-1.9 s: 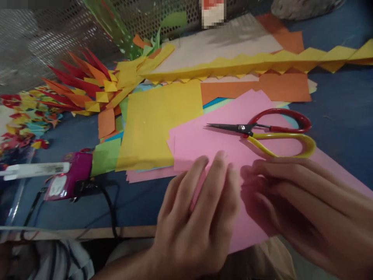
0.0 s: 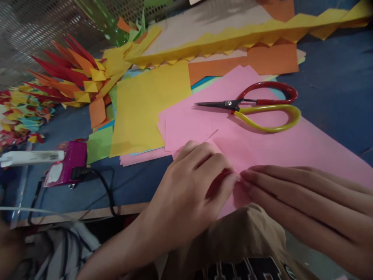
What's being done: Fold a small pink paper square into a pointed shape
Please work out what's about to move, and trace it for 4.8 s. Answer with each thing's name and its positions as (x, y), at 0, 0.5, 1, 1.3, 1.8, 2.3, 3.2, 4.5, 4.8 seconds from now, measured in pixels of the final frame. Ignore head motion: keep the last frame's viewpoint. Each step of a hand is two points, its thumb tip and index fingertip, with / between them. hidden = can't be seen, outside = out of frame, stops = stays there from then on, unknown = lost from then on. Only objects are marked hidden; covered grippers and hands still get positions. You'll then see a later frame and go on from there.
small pink folded paper: (232, 170) (235, 170) (235, 169) (226, 160) (225, 161) (227, 171) (234, 179) (235, 166) (232, 165)
left hand: (233, 171)/(232, 177) (231, 166)/(230, 175) (231, 165)/(230, 175) (224, 176)/(233, 175) (210, 194)/(228, 181) (224, 192)/(232, 183) (223, 161)/(229, 147) (224, 165)/(227, 162) (221, 166)/(229, 163)
right hand: (290, 217)/(249, 196) (283, 213)/(246, 193) (278, 213)/(244, 191) (273, 209)/(242, 191) (264, 204)/(244, 192) (256, 184)/(233, 160) (251, 169)/(242, 158) (257, 185)/(239, 169) (257, 180)/(237, 158)

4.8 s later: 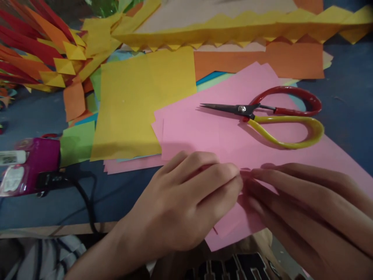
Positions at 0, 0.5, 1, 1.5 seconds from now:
small pink folded paper: (242, 185) (240, 189) (225, 178) (227, 175)
left hand: (232, 187)/(239, 182) (228, 189)/(237, 179) (217, 217)/(219, 199) (206, 198)/(218, 188)
right hand: (270, 204)/(250, 178) (261, 200)/(249, 185) (251, 197)/(247, 185) (246, 206)/(231, 191)

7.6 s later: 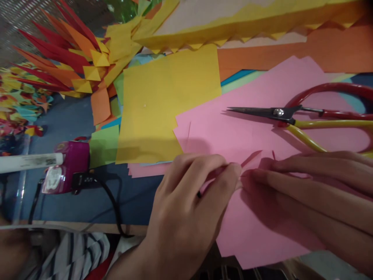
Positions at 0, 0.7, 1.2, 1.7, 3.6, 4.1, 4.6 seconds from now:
small pink folded paper: (248, 171) (250, 169) (250, 168) (246, 172) (283, 185) (321, 195) (292, 185)
left hand: (231, 176)/(239, 167) (232, 185)/(241, 178) (236, 204)/(247, 179) (229, 196)/(235, 185) (253, 175)/(261, 165) (314, 234)/(307, 219) (285, 216)/(281, 209)
right hand: (278, 216)/(258, 184) (277, 218)/(256, 193) (262, 218)/(258, 208) (262, 214)/(256, 204) (368, 212)/(367, 181) (357, 220)/(350, 208) (351, 224)/(317, 206)

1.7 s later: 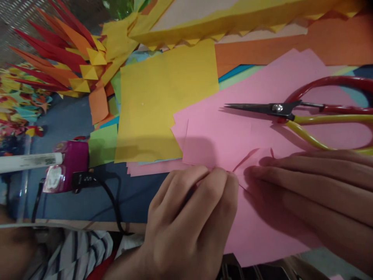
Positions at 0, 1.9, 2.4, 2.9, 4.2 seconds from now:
small pink folded paper: (245, 170) (281, 183) (320, 192) (291, 182) (296, 186)
left hand: (227, 194)/(233, 183) (251, 173)/(259, 162) (312, 231)/(305, 216) (283, 213)/(280, 206) (303, 198)/(285, 198)
right hand: (261, 211)/(255, 201) (369, 209)/(368, 177) (357, 217)/(350, 205) (351, 221)/(316, 203) (336, 234)/(309, 216)

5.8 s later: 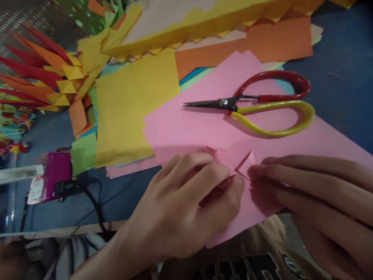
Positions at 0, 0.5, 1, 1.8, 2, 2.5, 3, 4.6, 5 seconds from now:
small pink folded paper: (234, 163) (232, 163) (232, 164) (239, 161) (240, 163) (239, 163) (241, 158) (245, 163) (244, 165)
left hand: (235, 186)/(237, 184) (242, 227)/(247, 190) (229, 207)/(226, 198) (237, 182)/(237, 183) (240, 181)/(239, 184) (238, 183)/(240, 185) (247, 174)/(239, 180) (242, 172)/(239, 168) (247, 176)/(242, 170)
right hand: (289, 213)/(256, 190) (284, 227)/(251, 198) (277, 218)/(254, 203) (286, 213)/(259, 199) (281, 222)/(254, 198) (280, 215)/(253, 199) (286, 219)/(251, 200) unknown

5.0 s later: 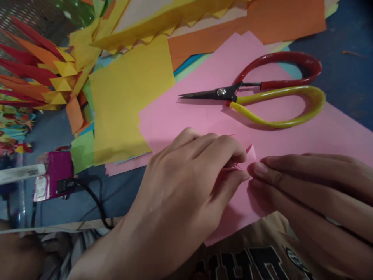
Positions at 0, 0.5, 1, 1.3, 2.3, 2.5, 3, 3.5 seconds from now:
small pink folded paper: (245, 159) (241, 161) (231, 154) (229, 157) (220, 161) (219, 164) (216, 167) (213, 170)
left hand: (247, 171)/(241, 165) (234, 167)/(238, 165) (227, 202)/(247, 191) (223, 203)/(211, 164) (223, 210)/(215, 192) (223, 212)/(214, 190) (208, 191)/(217, 178) (206, 191)/(209, 188)
right hand: (278, 217)/(253, 193) (272, 213)/(251, 188) (276, 213)/(248, 190) (282, 212)/(254, 189) (271, 188)/(240, 176) (273, 193)/(241, 176) (248, 200)/(230, 191) (236, 191)/(222, 187)

